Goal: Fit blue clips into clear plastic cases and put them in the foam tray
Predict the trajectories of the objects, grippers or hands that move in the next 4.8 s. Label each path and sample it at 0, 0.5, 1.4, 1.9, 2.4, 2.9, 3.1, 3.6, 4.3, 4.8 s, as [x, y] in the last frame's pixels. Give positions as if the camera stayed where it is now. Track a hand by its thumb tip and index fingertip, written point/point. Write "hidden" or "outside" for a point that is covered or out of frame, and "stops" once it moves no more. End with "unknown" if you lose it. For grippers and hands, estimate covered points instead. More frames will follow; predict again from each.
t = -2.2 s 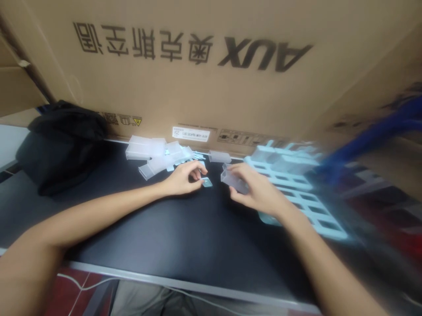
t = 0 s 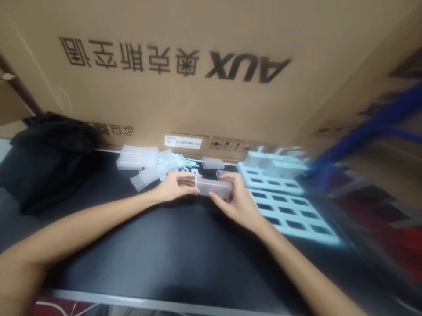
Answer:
clear plastic case: [215, 188] [215, 191] [193, 197] [197, 215] [199, 209] [199, 206] [207, 197] [224, 177] [254, 164] [254, 165]
blue slotted cap: [196, 184] [199, 187] [184, 185] [203, 207] [201, 202] [196, 200] [198, 198] [234, 166] [256, 156] [256, 157]
blue stick clip: hidden hidden [190, 161] [199, 153] [209, 177] [199, 194] [199, 191] hidden hidden hidden
left hand: [200, 194]/[203, 179] [200, 193]/[203, 179] [189, 192]/[199, 177] [203, 211]/[215, 199] [207, 220]/[211, 196] [207, 218]/[201, 204] [201, 213]/[199, 199] [204, 215]/[208, 194] [201, 210]/[202, 212] [200, 210]/[202, 212]
right hand: [212, 193]/[218, 181] [210, 197]/[215, 191] [196, 165]/[192, 161] [202, 162]/[199, 154] [205, 183]/[204, 174] [196, 201]/[199, 201] [191, 211]/[197, 195] [235, 172]/[234, 172] [266, 167]/[256, 157] [271, 168]/[258, 158]

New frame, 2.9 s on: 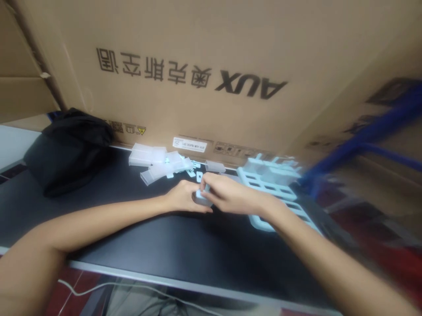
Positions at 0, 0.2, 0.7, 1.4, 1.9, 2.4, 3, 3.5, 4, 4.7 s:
clear plastic case: [203, 201] [210, 194] [227, 177] [254, 169] [253, 170] [250, 172] [251, 172] [251, 172] hidden hidden
clear plastic case: [229, 179] [229, 179] [229, 179] [229, 179] [229, 179] [229, 179] [229, 179] [229, 179] [227, 179] [217, 184]
blue slotted cap: [201, 195] [203, 193] [236, 167] [255, 161] [255, 162] hidden hidden hidden hidden hidden
blue slotted cap: [199, 176] [199, 176] [199, 176] [199, 176] [199, 176] [199, 176] [199, 176] [199, 178] [202, 180] [204, 192]
left hand: [210, 212]/[205, 200] [204, 208]/[203, 196] [207, 210]/[211, 192] [204, 205]/[205, 207] [203, 206]/[205, 208] [204, 206]/[205, 208] [203, 206]/[204, 208] [201, 196]/[199, 190] [201, 196]/[204, 185] [202, 198]/[205, 190]
right hand: [203, 193]/[205, 194] [197, 203]/[203, 190] [237, 173]/[235, 173] [264, 172]/[256, 163] [269, 174]/[257, 164] [252, 176]/[253, 159] [245, 176]/[250, 158] [247, 175]/[251, 158] [227, 187]/[222, 173] [213, 188]/[221, 183]

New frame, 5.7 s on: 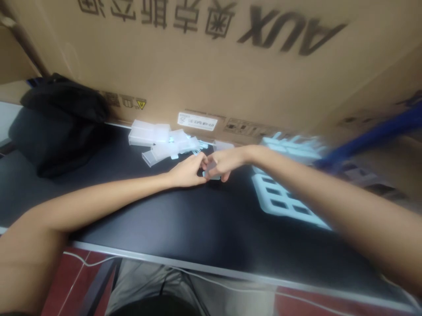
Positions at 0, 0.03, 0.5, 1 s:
clear plastic case: [213, 167] [213, 168] [219, 158] [209, 171]
blue slotted cap: [208, 175] [210, 177] [206, 167] [204, 162]
left hand: [208, 179]/[207, 166] [208, 179]/[207, 166] [207, 168]/[203, 150] [216, 172]/[203, 152]
right hand: [206, 179]/[204, 176] [202, 174]/[202, 174] [209, 146]/[207, 142] unknown

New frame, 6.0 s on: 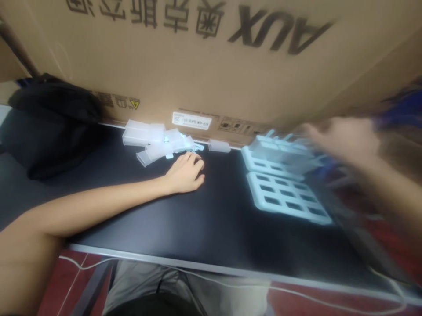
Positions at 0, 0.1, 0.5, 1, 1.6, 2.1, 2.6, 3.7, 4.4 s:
clear plastic case: [220, 146] [220, 146] [216, 149] [218, 162] [211, 165] [211, 167] [205, 166] [211, 154] [209, 178]
blue slotted cap: hidden hidden [210, 178] [206, 173] [206, 173] [206, 174] [202, 176] [210, 142] [213, 170]
left hand: [203, 177]/[200, 172] [203, 176]/[200, 171] [203, 183]/[205, 181] [201, 178]/[203, 167] [202, 177]/[202, 163] [200, 178]/[202, 165] [201, 177]/[201, 165] [219, 154]/[208, 127] [209, 189]/[206, 179]

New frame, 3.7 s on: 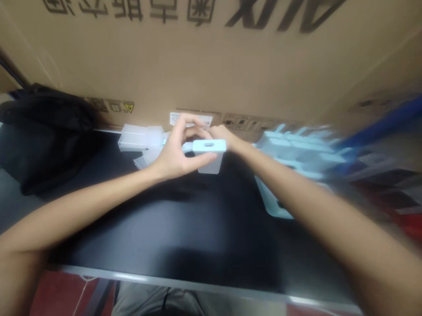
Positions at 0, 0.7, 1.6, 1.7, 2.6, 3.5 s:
clear plastic case: [210, 162] [212, 183] [211, 179] [212, 179] [212, 179] [210, 177]
blue slotted cap: [209, 146] [217, 174] [217, 170] [217, 168] [218, 170] [213, 166]
blue stick clip: hidden [199, 143] [233, 107] [246, 87] [202, 133] [217, 156]
left hand: [219, 159]/[206, 128] [213, 196]/[210, 184] [214, 194]/[210, 179] [214, 193]/[207, 180] [214, 193]/[211, 178] [213, 190]/[203, 179]
right hand: [203, 146]/[201, 142] [206, 146]/[197, 140] [229, 122]/[227, 116] [237, 107]/[237, 98] [206, 147]/[200, 144] [221, 176]/[215, 164]

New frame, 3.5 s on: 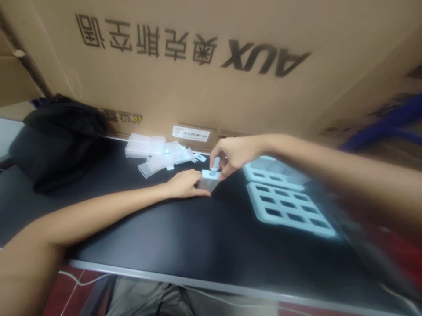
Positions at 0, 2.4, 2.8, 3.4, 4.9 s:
clear plastic case: hidden [190, 156] [195, 162] [205, 185] [201, 179]
blue slotted cap: hidden [202, 158] [202, 158] [206, 160] [211, 181]
left hand: [211, 196]/[201, 186] [195, 178]/[195, 164] [194, 175]/[197, 166] [206, 189]/[207, 184] [214, 187]/[210, 178]

